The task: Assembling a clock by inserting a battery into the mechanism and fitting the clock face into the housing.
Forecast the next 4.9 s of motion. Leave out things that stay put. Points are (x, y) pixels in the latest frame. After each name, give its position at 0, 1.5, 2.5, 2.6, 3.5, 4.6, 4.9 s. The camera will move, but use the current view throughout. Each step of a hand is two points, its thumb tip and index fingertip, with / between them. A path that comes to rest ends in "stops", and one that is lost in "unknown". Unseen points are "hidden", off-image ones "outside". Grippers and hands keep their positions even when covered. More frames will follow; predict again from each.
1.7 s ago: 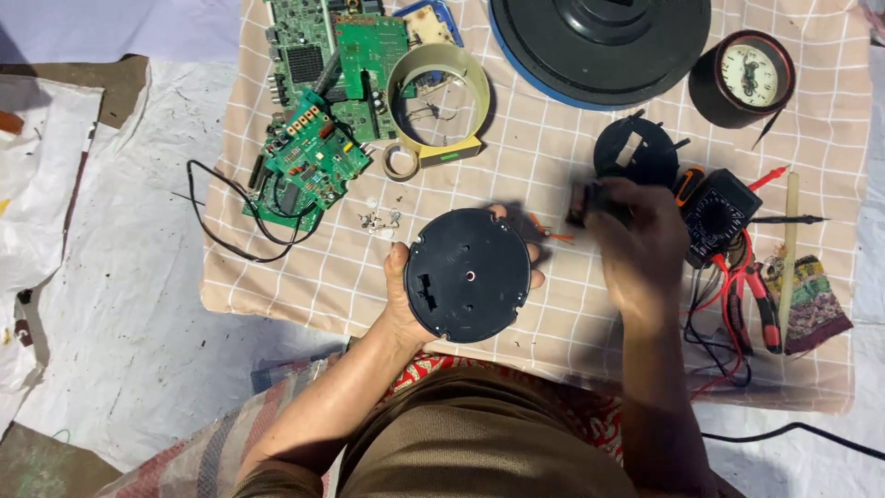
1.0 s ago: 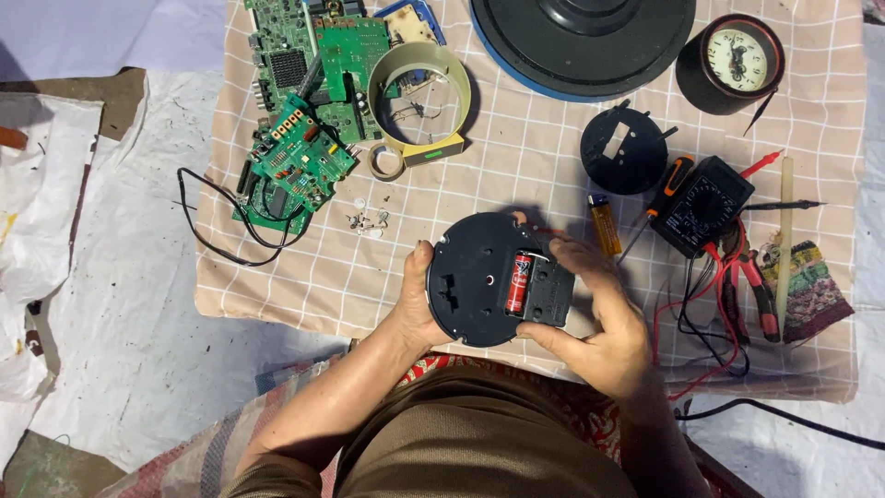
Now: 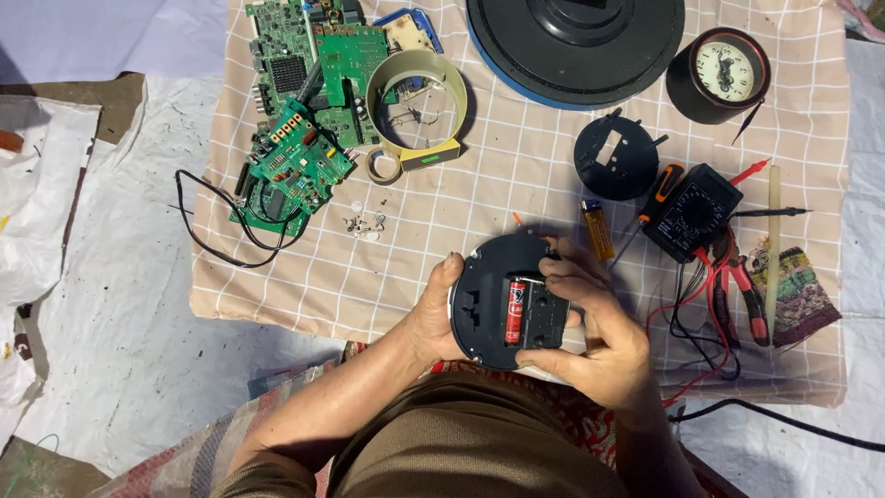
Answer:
round clock dial, white face with black back: (503, 300) (514, 291) (516, 293) (519, 294) (523, 293) (529, 308) (529, 303)
black clock mechanism with red battery: (535, 313) (556, 295) (558, 304) (560, 306) (551, 298) (557, 318) (554, 313)
left hand: (457, 256)/(517, 269) (479, 249)/(533, 255) (491, 250)/(544, 257) (496, 252)/(542, 257) (513, 242)/(544, 267) (524, 261)/(555, 280) (516, 274)/(561, 255)
right hand: (514, 354)/(549, 282) (516, 348)/(563, 261) (552, 341)/(559, 269) (557, 339)/(558, 272) (546, 332)/(562, 263) (562, 344)/(559, 279) (563, 338)/(559, 283)

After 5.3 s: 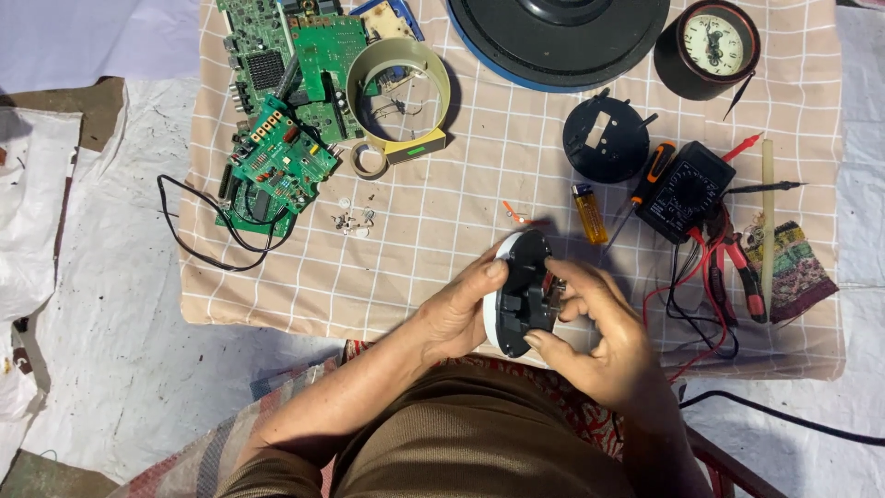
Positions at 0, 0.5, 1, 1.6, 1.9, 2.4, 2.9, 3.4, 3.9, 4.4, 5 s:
round clock dial, white face with black back: (519, 293) (517, 299) (520, 300) (521, 297) (521, 295) (522, 296) (524, 303) (524, 304) (527, 309) (529, 315) (528, 318)
black clock mechanism with red battery: (548, 297) (556, 306) (549, 309) (549, 310) (547, 306) (552, 296) (550, 313) (557, 330) (554, 323) (554, 332) (552, 334)
left hand: (501, 269)/(541, 230) (495, 255)/(546, 238) (504, 270)/(552, 265) (499, 269)/(549, 249) (496, 270)/(549, 234) (503, 266)/(552, 254) (502, 271)/(553, 269) (492, 290)/(550, 238) (502, 293)/(558, 250) (505, 305)/(561, 262) (500, 315)/(560, 254)
right hand: (530, 339)/(551, 266) (562, 338)/(567, 274) (542, 341)/(561, 274) (553, 335)/(564, 272) (556, 330)/(555, 278) (539, 341)/(566, 262) (549, 340)/(555, 290) (561, 347)/(565, 304) (550, 350)/(564, 303) (551, 356)/(564, 310) (551, 357)/(561, 317)

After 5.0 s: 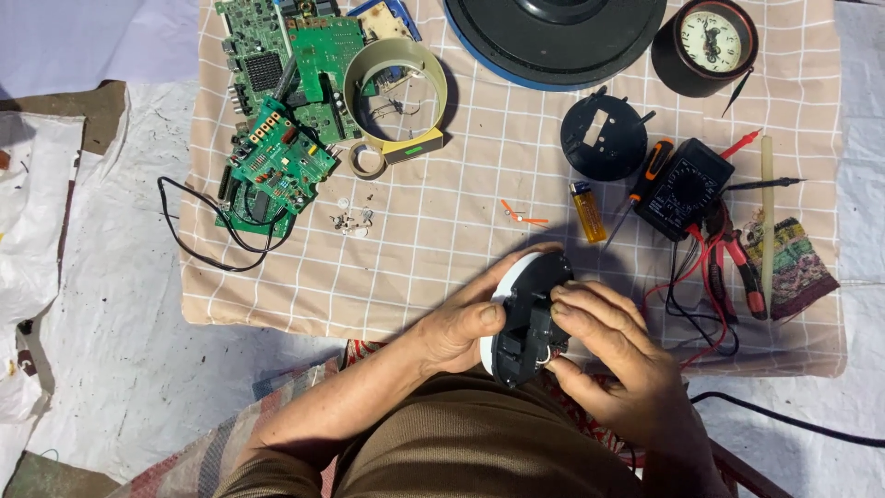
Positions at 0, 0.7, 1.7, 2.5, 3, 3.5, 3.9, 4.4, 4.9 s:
black clock mechanism with red battery: (549, 332) (554, 334) (546, 327) (549, 317) stops
left hand: (495, 312)/(557, 252) (499, 311)/(565, 249) (503, 308)/(558, 247) (483, 349)/(550, 236) (489, 295)/(545, 238) (499, 296)/(550, 238) (507, 299)/(550, 236) (499, 286)/(557, 238) (497, 308)/(546, 233)
right hand: (548, 354)/(557, 314) (550, 360)/(566, 314) (544, 349)/(554, 309) (527, 364)/(573, 283) (531, 363)/(564, 275) (547, 346)/(566, 281) (549, 343)/(567, 280) (560, 336)/(559, 285) (534, 350)/(566, 278)

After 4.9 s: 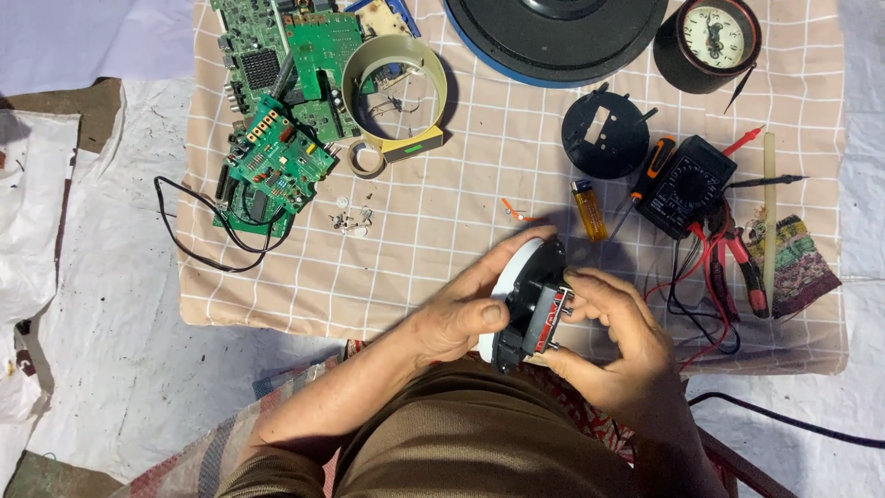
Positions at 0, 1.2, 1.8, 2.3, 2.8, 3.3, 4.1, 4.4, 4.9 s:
round clock dial, white face with black back: (520, 302) (523, 303) (524, 306) (522, 308) (526, 308) (521, 289) (517, 154) (500, 144) (496, 145)
black clock mechanism with red battery: (548, 320) (547, 323) (552, 325) (554, 327) (555, 327) (550, 305) (542, 159) (523, 146) (518, 149)
left hand: (501, 311)/(549, 233) (508, 310)/(556, 232) (503, 303)/(552, 236) (503, 289)/(557, 248) (509, 299)/(563, 247) (506, 277)/(543, 225) (487, 98)/(542, 116) (459, 95)/(521, 106) (459, 96)/(517, 103)
right hand: (537, 351)/(570, 279) (548, 337)/(565, 291) (553, 351)/(572, 292) (565, 340)/(569, 290) (559, 341)/(569, 290) (538, 354)/(560, 267) (545, 185)/(535, 120) (517, 171)/(504, 112) (497, 177)/(512, 119)

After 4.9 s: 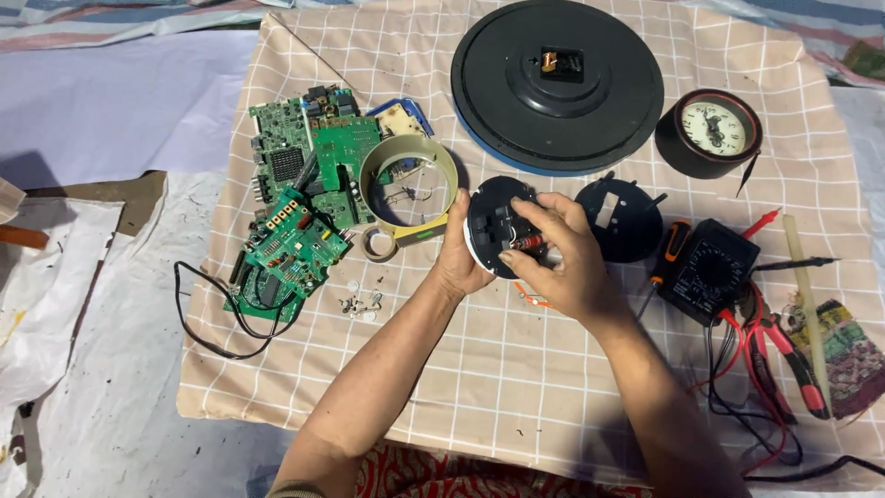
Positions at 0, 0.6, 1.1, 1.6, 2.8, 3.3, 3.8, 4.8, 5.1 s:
round clock dial, white face with black back: (502, 228) (510, 231) (509, 228) (507, 232) (499, 225) (514, 224) (550, 212) (542, 225) (538, 225)
left hand: (464, 184)/(520, 189) (474, 191)/(531, 193) (476, 191)/(527, 192) (477, 188)/(530, 195) (462, 186)/(516, 197) (474, 197)/(528, 193) (505, 196)/(520, 208) (532, 217)/(529, 212) (532, 218)/(526, 209)
right hand: (504, 259)/(516, 204) (513, 249)/(528, 202) (515, 242)/(530, 197) (526, 264)/(517, 207) (476, 278)/(499, 220) (534, 242)/(530, 209) (558, 213)/(567, 195) (542, 231)/(554, 199) (537, 229)/(552, 207)

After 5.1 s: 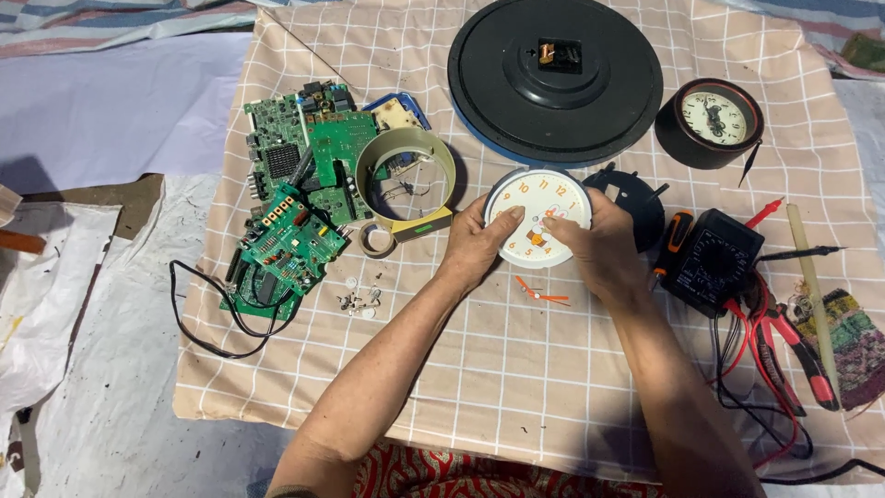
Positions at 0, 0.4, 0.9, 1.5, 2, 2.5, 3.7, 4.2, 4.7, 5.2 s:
tiny metal nut: hidden (530, 291) (530, 291) (530, 291) (530, 291) hidden hidden (535, 198) stops
right hand: (537, 221)/(552, 199) (542, 216)/(554, 194) (616, 186)/(618, 183) (568, 257)/(567, 254) (537, 278)/(530, 276) (524, 291)/(523, 288) (577, 230)/(569, 219) (549, 204)/(535, 192) (554, 201)/(543, 193) (551, 203)/(543, 198)

